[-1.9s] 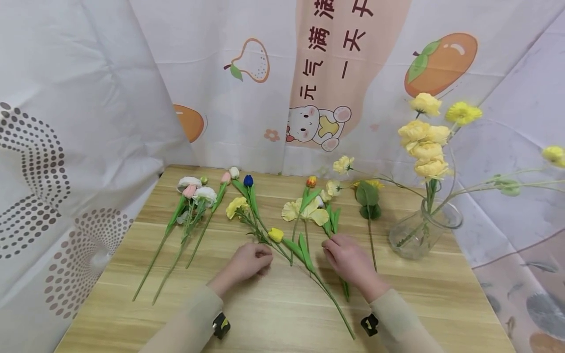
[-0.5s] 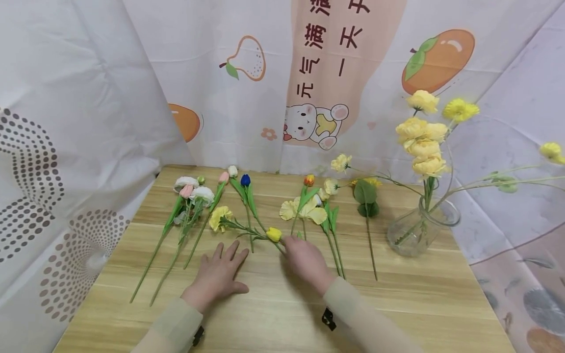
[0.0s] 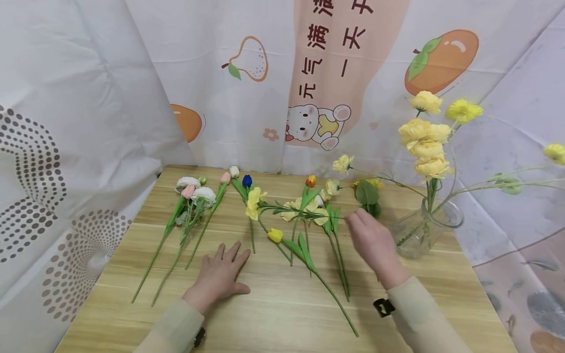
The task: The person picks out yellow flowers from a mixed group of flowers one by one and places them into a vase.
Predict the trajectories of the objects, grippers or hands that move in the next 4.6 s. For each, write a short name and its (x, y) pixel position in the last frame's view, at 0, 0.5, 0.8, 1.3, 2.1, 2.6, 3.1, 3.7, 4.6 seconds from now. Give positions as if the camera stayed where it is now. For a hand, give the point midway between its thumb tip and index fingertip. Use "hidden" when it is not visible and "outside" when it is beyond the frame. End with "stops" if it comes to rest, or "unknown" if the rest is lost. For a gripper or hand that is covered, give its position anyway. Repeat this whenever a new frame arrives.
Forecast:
yellow carnation: (278, 208) (331, 192) (387, 178) (458, 151) (449, 165) stops
bright yellow tulip: (305, 260) (305, 260) (305, 260) (305, 260) (305, 260) (305, 260) (309, 258) (309, 249) (341, 226)
white tulip: (244, 196) (244, 196) (244, 196) (244, 196) (244, 196) (244, 202) (240, 202) (236, 202) (233, 202)
right hand: (355, 220) (415, 203) (437, 202) (460, 213) (387, 230) (332, 264) (328, 274) (335, 259) (382, 222)

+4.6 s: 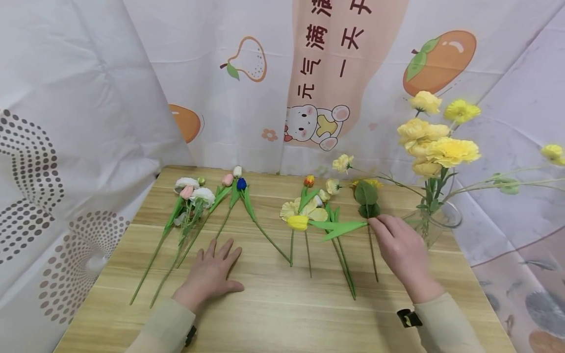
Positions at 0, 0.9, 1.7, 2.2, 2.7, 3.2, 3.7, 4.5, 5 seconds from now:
bright yellow tulip: (340, 227) (397, 203) (478, 195) (474, 211) (437, 205) stops
pale yellow ruffled poppy: (304, 213) (304, 213) (304, 213) (304, 213) (304, 213) (304, 213) (304, 213) (301, 232) (302, 234)
dark blue tulip: (252, 215) (252, 215) (252, 215) (252, 215) (252, 215) (252, 215) (252, 215) (241, 216) (234, 214)
right hand: (381, 222) (432, 210) (472, 214) (469, 224) (408, 232) (349, 240) (317, 257) (341, 272) (334, 261)

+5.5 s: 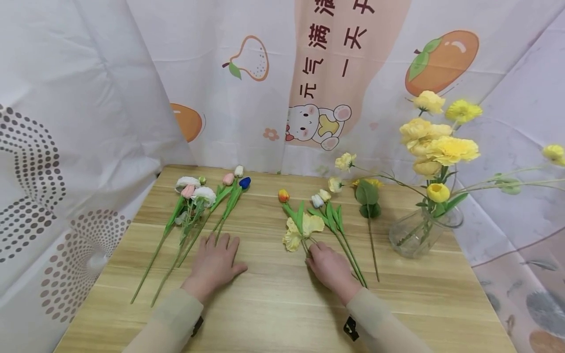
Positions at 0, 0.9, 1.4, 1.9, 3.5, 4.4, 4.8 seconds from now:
orange-yellow tulip: (301, 227) (302, 215) (331, 214) (368, 209) (495, 234) stops
left hand: (246, 254) (255, 264) unknown
right hand: (315, 261) (343, 236) (390, 220) (428, 218) (453, 234) (337, 247) (329, 250)

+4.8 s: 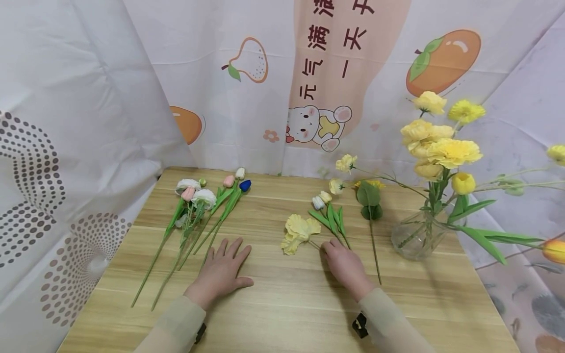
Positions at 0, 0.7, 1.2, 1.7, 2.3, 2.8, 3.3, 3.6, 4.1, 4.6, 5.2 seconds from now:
pale yellow ruffled poppy: (305, 236) (301, 233) (321, 229) (348, 226) (380, 224) (426, 223) (455, 206) (452, 223) (446, 225) stops
sunflower: (370, 204) (370, 204) (370, 204) (370, 204) (370, 204) (370, 204) (370, 204) (370, 204) (370, 204) (370, 204) (347, 211)
right hand: (330, 253) (336, 242) (361, 229) (395, 223) (421, 223) (448, 224) (466, 219) (463, 229) (431, 240) (380, 248) (348, 265)

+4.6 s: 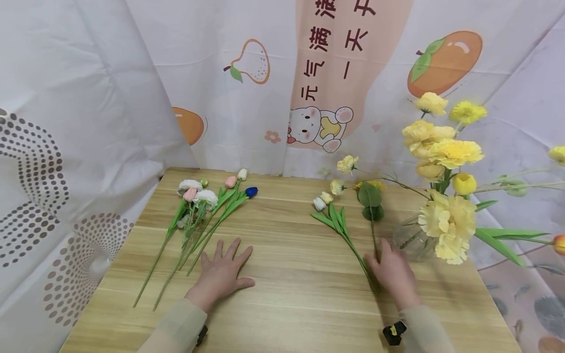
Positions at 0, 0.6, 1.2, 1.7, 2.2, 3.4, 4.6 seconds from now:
sunflower: (371, 206) (349, 211) (343, 218) (346, 219) (369, 227) (332, 203) (362, 199)
right hand: (381, 249) (350, 266) (328, 272) (346, 251) (361, 257) (369, 245) (418, 207)

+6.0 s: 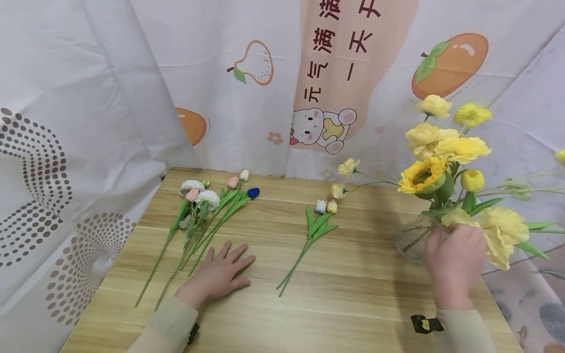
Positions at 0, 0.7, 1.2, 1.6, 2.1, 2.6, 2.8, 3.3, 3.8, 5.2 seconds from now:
cream tulip: (318, 232) (318, 232) (318, 232) (328, 237) (320, 238) (312, 239) (317, 239) (335, 235) (340, 237) (358, 227)
pale blue tulip: (311, 233) (311, 233) (311, 233) (311, 233) (311, 233) (296, 234) (294, 232) (274, 231) (250, 223) (243, 224)
right hand: (448, 235) (331, 252) (317, 254) (321, 255) (318, 256) (315, 260) (320, 258) (347, 252) (359, 255) (400, 226)

